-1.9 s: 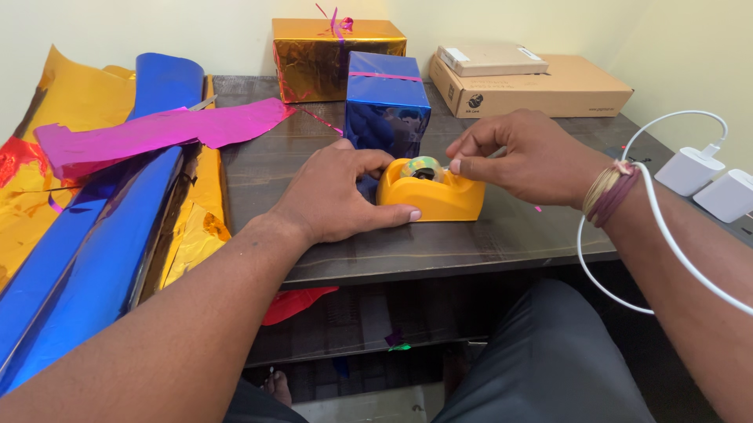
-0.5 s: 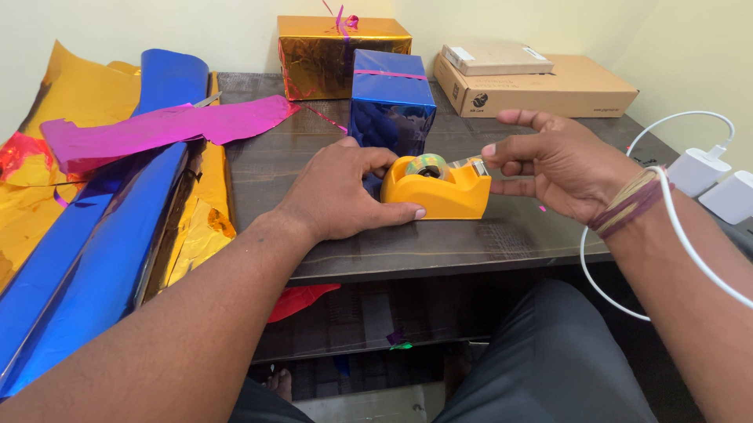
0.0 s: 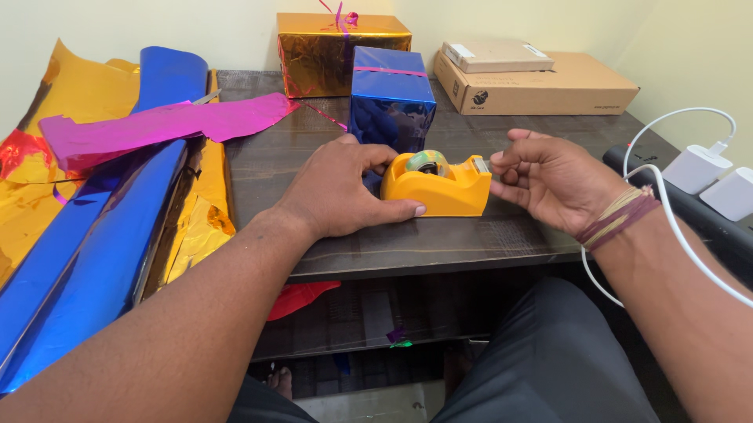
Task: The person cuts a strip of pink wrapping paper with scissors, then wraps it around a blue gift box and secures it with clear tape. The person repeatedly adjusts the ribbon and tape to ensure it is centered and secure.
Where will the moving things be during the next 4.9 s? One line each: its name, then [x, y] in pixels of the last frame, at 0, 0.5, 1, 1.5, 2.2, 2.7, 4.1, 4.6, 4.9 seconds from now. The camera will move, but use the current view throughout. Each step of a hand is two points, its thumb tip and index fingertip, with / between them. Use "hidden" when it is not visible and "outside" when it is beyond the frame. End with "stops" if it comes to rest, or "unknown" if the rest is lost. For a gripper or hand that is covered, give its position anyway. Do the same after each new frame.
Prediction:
yellow tape dispenser: [437, 189] [434, 188] [434, 186] [436, 181] [512, 139] [505, 151] [527, 167] stops
left hand: [419, 215]/[398, 164] [416, 214]/[396, 162] [414, 203]/[404, 147] [415, 179]/[389, 149] [381, 154]/[359, 163] [379, 154]/[359, 161] [362, 171]/[380, 144] [348, 120]/[311, 89] [346, 102]/[309, 106]
right hand: [505, 153]/[511, 130] [510, 158]/[514, 138] [461, 174]/[460, 143] [433, 211]/[444, 159] [496, 156]/[541, 127] [493, 163]/[544, 128] [398, 143]/[478, 63] [430, 126]/[505, 75] [437, 118]/[504, 73]

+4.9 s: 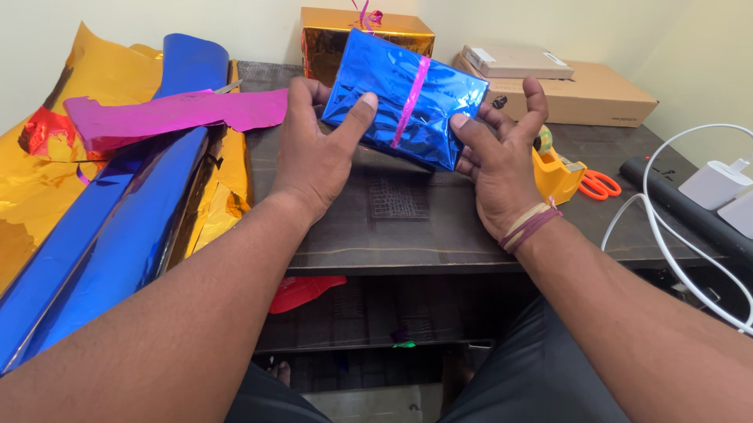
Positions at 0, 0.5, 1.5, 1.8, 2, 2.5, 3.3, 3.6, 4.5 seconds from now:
blue gift box with pink ribbon: [405, 100] [418, 115] [433, 124] [431, 120] stops
left hand: [372, 101]/[334, 102] [386, 116]/[357, 100] [398, 146]/[380, 74] [408, 152]/[374, 76] [413, 150]/[376, 75] [421, 145]/[379, 74] [423, 145]/[374, 66] [422, 144]/[373, 64] [431, 144]/[373, 65]
right hand: [461, 122]/[529, 81] [505, 104]/[531, 88] [459, 146]/[482, 107] [448, 156]/[456, 122] [456, 155]/[456, 102] [463, 166]/[454, 104] [462, 152]/[499, 102] [478, 152]/[497, 126] [463, 171]/[456, 124]

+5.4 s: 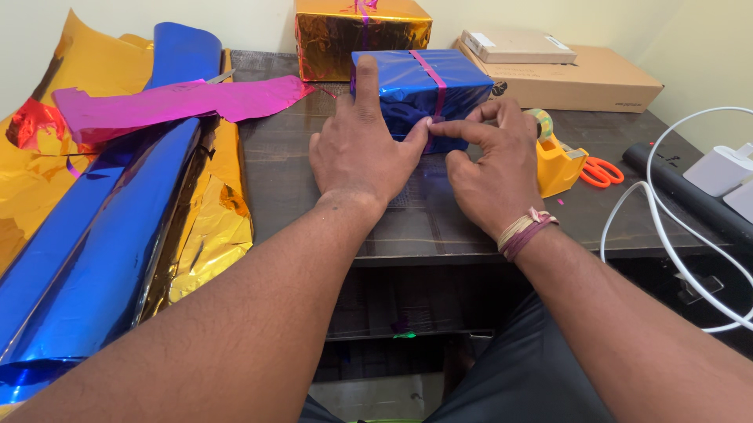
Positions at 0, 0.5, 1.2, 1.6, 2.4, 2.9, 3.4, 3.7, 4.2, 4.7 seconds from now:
blue gift box with pink ribbon: [422, 101] [422, 102] [425, 101] [414, 101] [411, 100] [410, 100] [402, 93] [396, 88] [407, 93] [411, 99]
left hand: [423, 129]/[362, 53] [424, 128]/[362, 52] [412, 123]/[340, 90] [400, 120]/[345, 94] [376, 106]/[365, 119] [361, 79]/[364, 115] [441, 118]/[346, 79] [423, 141]/[332, 71] [400, 135]/[330, 67] [376, 125]/[352, 87]
right hand: [459, 159]/[437, 130] [470, 157]/[453, 129] [466, 152]/[499, 93] [466, 151]/[494, 94] [462, 134]/[496, 79] [461, 135]/[456, 102] [458, 151]/[444, 104] [461, 171]/[440, 99] [478, 148]/[487, 96] [474, 149]/[491, 92]

